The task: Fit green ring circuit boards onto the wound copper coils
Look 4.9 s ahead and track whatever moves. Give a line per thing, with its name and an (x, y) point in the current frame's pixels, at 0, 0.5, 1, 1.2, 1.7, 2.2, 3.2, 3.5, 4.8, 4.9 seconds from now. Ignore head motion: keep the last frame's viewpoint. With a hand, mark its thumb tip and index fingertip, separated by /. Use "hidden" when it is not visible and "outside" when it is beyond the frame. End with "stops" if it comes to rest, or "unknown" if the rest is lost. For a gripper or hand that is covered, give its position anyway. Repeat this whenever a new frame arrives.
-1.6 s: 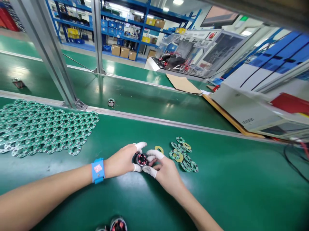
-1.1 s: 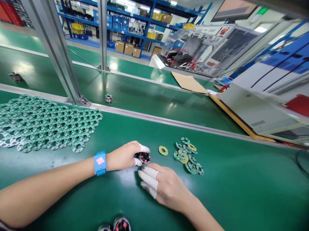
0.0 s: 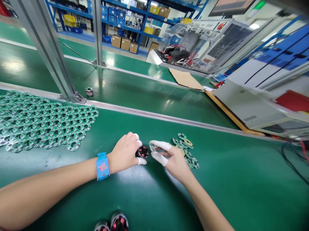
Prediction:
wound copper coil: (142, 153) (141, 152) (141, 152) (141, 153) (145, 156) (149, 156) (112, 94) stops
wound copper coil: (119, 223) (119, 223) (119, 223) (119, 223) (119, 223) (119, 223) (142, 153) (140, 150) (141, 152) (140, 154)
green ring circuit board: (153, 148) (146, 151) (145, 151) (145, 152) (146, 154) (148, 153) (111, 91) stops
left hand: (145, 163)/(139, 149) (144, 161)/(137, 152) (144, 160)/(137, 152) (142, 161)/(137, 152) (137, 157)/(144, 152) (140, 161)/(141, 163) (132, 157)/(145, 135) (136, 158)/(148, 146) (147, 152)/(147, 150) (148, 153)/(145, 157)
right hand: (150, 152)/(148, 142) (147, 155)/(144, 144) (147, 158)/(144, 145) (144, 156)/(143, 144) (145, 159)/(143, 145) (151, 157)/(147, 150) (147, 160)/(144, 142) (145, 158)/(136, 152) (162, 156)/(152, 147) (158, 157)/(151, 146)

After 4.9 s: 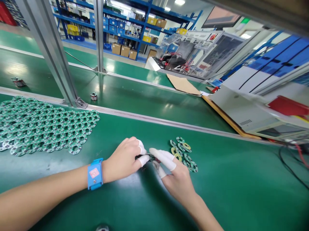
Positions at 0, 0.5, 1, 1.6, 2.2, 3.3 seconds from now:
green ring circuit board: (150, 157) (158, 150) (143, 154) stops
left hand: (147, 157)/(144, 161) (147, 166)/(142, 150) (141, 164)/(136, 154) (143, 164)/(136, 154) (142, 164)/(136, 154) (140, 163)/(138, 164)
right hand: (157, 160)/(150, 149) (155, 154)/(155, 144) (141, 159)/(139, 146) stops

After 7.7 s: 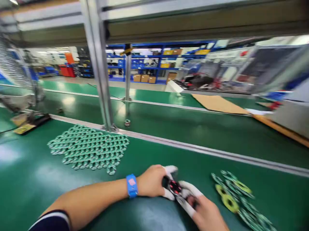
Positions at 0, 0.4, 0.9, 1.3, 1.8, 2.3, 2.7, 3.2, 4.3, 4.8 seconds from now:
wound copper coil: (174, 187) (174, 187) (175, 182) (174, 185) (174, 184) (171, 182) (172, 183) (171, 185) (172, 184) (179, 189)
green ring circuit board: hidden hidden hidden hidden hidden (201, 189) (204, 186) (186, 182) (186, 181) (187, 184)
left hand: (176, 202)/(178, 172) (173, 205)/(175, 164) (173, 193)/(179, 178) (171, 189)/(181, 183) (162, 172)/(174, 166) (180, 183)/(178, 193) (179, 198)/(172, 179) (183, 197)/(168, 185) (179, 195)/(167, 184) (174, 197)/(172, 182)
right hand: (182, 200)/(178, 187) (184, 198)/(182, 197) (189, 191)/(177, 186) (187, 208)/(177, 201) (239, 205)/(228, 194) (185, 199)/(180, 179) (187, 189)/(190, 185) (180, 193)/(174, 179) (178, 192)/(175, 184) (176, 192)/(171, 180)

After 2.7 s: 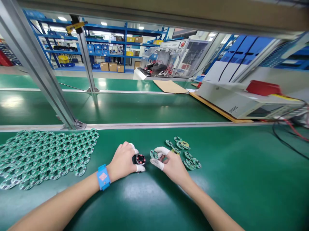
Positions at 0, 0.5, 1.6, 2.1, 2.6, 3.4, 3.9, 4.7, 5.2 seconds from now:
wound copper coil: (140, 159) (139, 161) (139, 161) (143, 162) (145, 160) (138, 160) (138, 158) (102, 115) (102, 115)
green ring circuit board: (155, 155) (143, 156) (143, 156) (143, 158) (145, 155) (138, 158) (140, 156) (102, 113) (102, 113)
left hand: (145, 169)/(140, 156) (148, 167)/(138, 161) (146, 166)/(137, 161) (142, 170)/(140, 158) (142, 170)/(142, 170) (147, 169)/(144, 163) (146, 163)/(143, 158) (130, 170)/(143, 151) (141, 173)/(148, 162)
right hand: (151, 159)/(153, 155) (146, 165)/(141, 155) (145, 164)/(143, 158) (143, 165)/(139, 157) (148, 165)/(140, 155) (148, 156)/(147, 160) (148, 161)/(146, 165) (145, 173)/(141, 161) (149, 165)/(141, 166)

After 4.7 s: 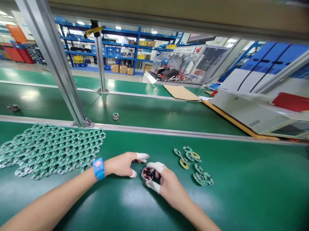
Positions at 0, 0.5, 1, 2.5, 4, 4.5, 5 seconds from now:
left hand: (135, 177)/(150, 158) (146, 182)/(154, 171) (147, 182)/(151, 170) (151, 181)/(143, 171) (145, 182)/(146, 185) (150, 174)/(154, 162) unknown
right hand: (151, 182)/(147, 169) (156, 174)/(147, 174) (168, 162)/(159, 155) (151, 176)/(148, 167) (153, 178)/(147, 165) (166, 163)/(161, 151) outside

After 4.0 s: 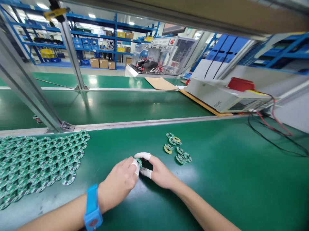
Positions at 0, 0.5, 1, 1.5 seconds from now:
left hand: (134, 174)/(135, 177) (138, 165)/(141, 153) unknown
right hand: (141, 169)/(135, 158) (151, 152)/(146, 141) outside outside

